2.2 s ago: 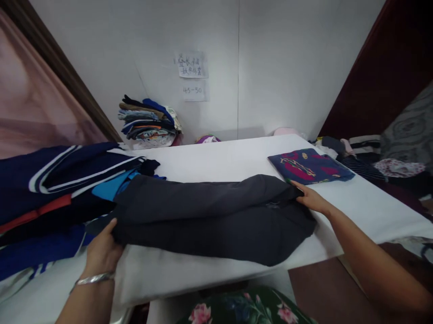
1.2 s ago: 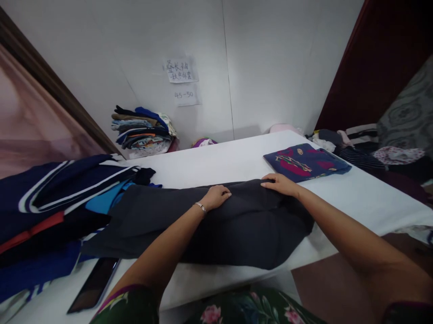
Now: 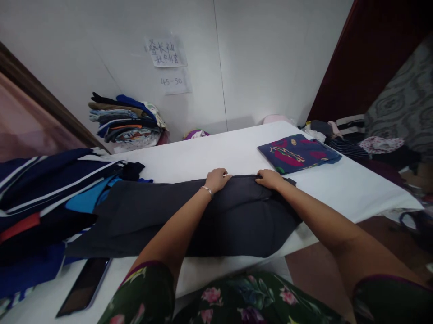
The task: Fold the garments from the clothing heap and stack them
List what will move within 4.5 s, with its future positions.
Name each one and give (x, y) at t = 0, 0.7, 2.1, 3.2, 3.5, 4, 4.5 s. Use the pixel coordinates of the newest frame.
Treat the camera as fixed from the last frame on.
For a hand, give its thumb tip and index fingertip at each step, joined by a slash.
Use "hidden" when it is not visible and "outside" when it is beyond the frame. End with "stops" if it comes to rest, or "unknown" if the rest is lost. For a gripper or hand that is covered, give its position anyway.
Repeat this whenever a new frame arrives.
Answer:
left hand: (232, 178)/(228, 178) (230, 201)/(230, 192) (226, 242)/(231, 229) (248, 209)/(242, 210) (247, 204)/(242, 205) (244, 196)/(240, 198) (245, 223)/(242, 205)
right hand: (257, 180)/(257, 177) (257, 177)/(254, 171) (279, 226)/(272, 212) (269, 220)/(265, 203) (270, 217)/(266, 205) (263, 202)/(263, 194) (264, 202)/(264, 195)

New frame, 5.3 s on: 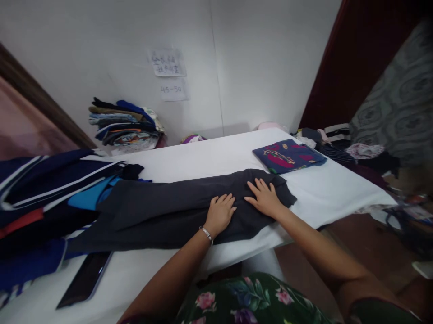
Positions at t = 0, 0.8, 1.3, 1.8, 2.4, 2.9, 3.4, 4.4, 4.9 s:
dark gray long-sleeved garment: (193, 212) (217, 206) (216, 206) (218, 208) (204, 213) (191, 212) (193, 214) (189, 217) (185, 214)
left hand: (235, 207)/(237, 199) (203, 218)/(205, 206) (120, 222)/(119, 212) (133, 213)/(126, 216) (135, 201)/(133, 201) (213, 179)/(214, 175) (214, 177)/(214, 181) (212, 181)/(212, 180) (210, 180)/(212, 177)
right hand: (245, 198)/(247, 183) (245, 205)/(241, 199) (243, 206)/(238, 197) (239, 206)/(234, 195) (235, 204)/(231, 194) (239, 197)/(235, 186) (244, 172)/(245, 168) (247, 177)/(252, 176) (246, 176)/(252, 176)

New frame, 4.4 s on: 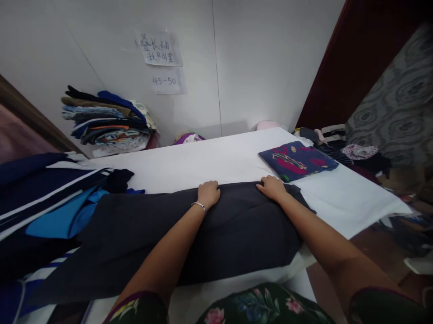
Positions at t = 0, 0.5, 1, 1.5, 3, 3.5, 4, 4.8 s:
dark gray long-sleeved garment: (193, 234) (188, 231) (192, 236) (201, 232) (213, 225) (215, 231) (213, 231) (212, 232)
left hand: (218, 189)/(217, 188) (216, 189)/(217, 184) (238, 218)/(239, 213) (237, 240)/(239, 225) (111, 229)/(102, 237) (118, 229)/(109, 234) (112, 227)/(94, 220) unknown
right hand: (257, 184)/(262, 182) (256, 182)/(262, 183) (283, 194)/(277, 191) (280, 212)/(278, 208) (236, 226)/(233, 208) (235, 225)/(232, 208) stops

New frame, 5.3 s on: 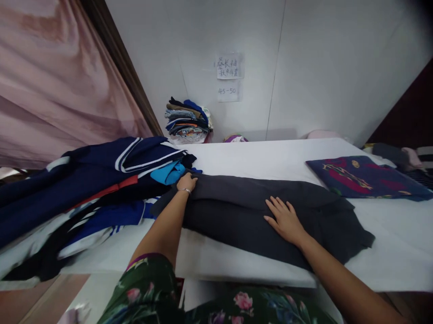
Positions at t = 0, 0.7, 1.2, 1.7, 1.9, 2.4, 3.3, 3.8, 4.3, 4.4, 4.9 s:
dark gray long-sleeved garment: (247, 214) (241, 209) (241, 209) (244, 210) (243, 211) (239, 210) (239, 210) (241, 210) stops
left hand: (197, 178)/(192, 176) (230, 187)/(226, 179) (228, 187)/(225, 179) (229, 187)/(225, 179) (229, 187)/(225, 178) (230, 187)/(225, 179) (229, 187)/(225, 179) (229, 185)/(226, 177) (255, 224)/(254, 207) stops
right hand: (266, 216)/(265, 201) (265, 216)/(265, 199) (305, 197)/(308, 188) (343, 192)/(336, 187) (349, 216)/(339, 209) (315, 217)/(311, 211) (315, 215)/(313, 214) (315, 217)/(312, 213) (304, 216)/(302, 200) (300, 216)/(300, 202) (333, 216)/(325, 204)

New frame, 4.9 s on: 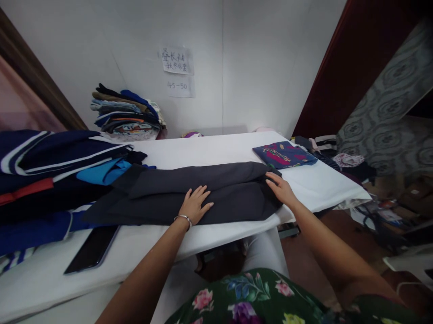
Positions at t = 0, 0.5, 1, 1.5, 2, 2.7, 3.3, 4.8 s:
dark gray long-sleeved garment: (200, 193) (201, 194) (201, 194) (197, 196) (199, 192) (199, 192) (205, 194) (212, 198)
left hand: (212, 203)/(211, 193) (210, 200)/(211, 194) (206, 198)/(209, 194) (221, 205)/(217, 190) (216, 202)/(216, 192) (218, 201)/(217, 193) (196, 195)/(197, 192) (151, 186)/(145, 179)
right hand: (267, 181)/(263, 175) (267, 190)/(265, 187) (266, 186)/(265, 190) (266, 187)/(265, 189) (242, 188)/(243, 176) (234, 181)/(233, 170) (232, 190)/(231, 181) (229, 191)/(228, 182)

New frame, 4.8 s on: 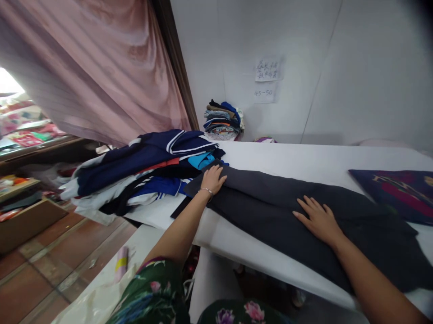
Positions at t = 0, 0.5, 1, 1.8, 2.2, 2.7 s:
dark gray long-sleeved garment: (272, 212) (262, 203) (259, 202) (262, 202) (267, 204) (267, 204)
right hand: (295, 212)/(297, 200) (293, 210)/(295, 197) (346, 196)/(349, 192) (328, 196)/(330, 191) (308, 213)/(314, 203) (264, 191)/(268, 176)

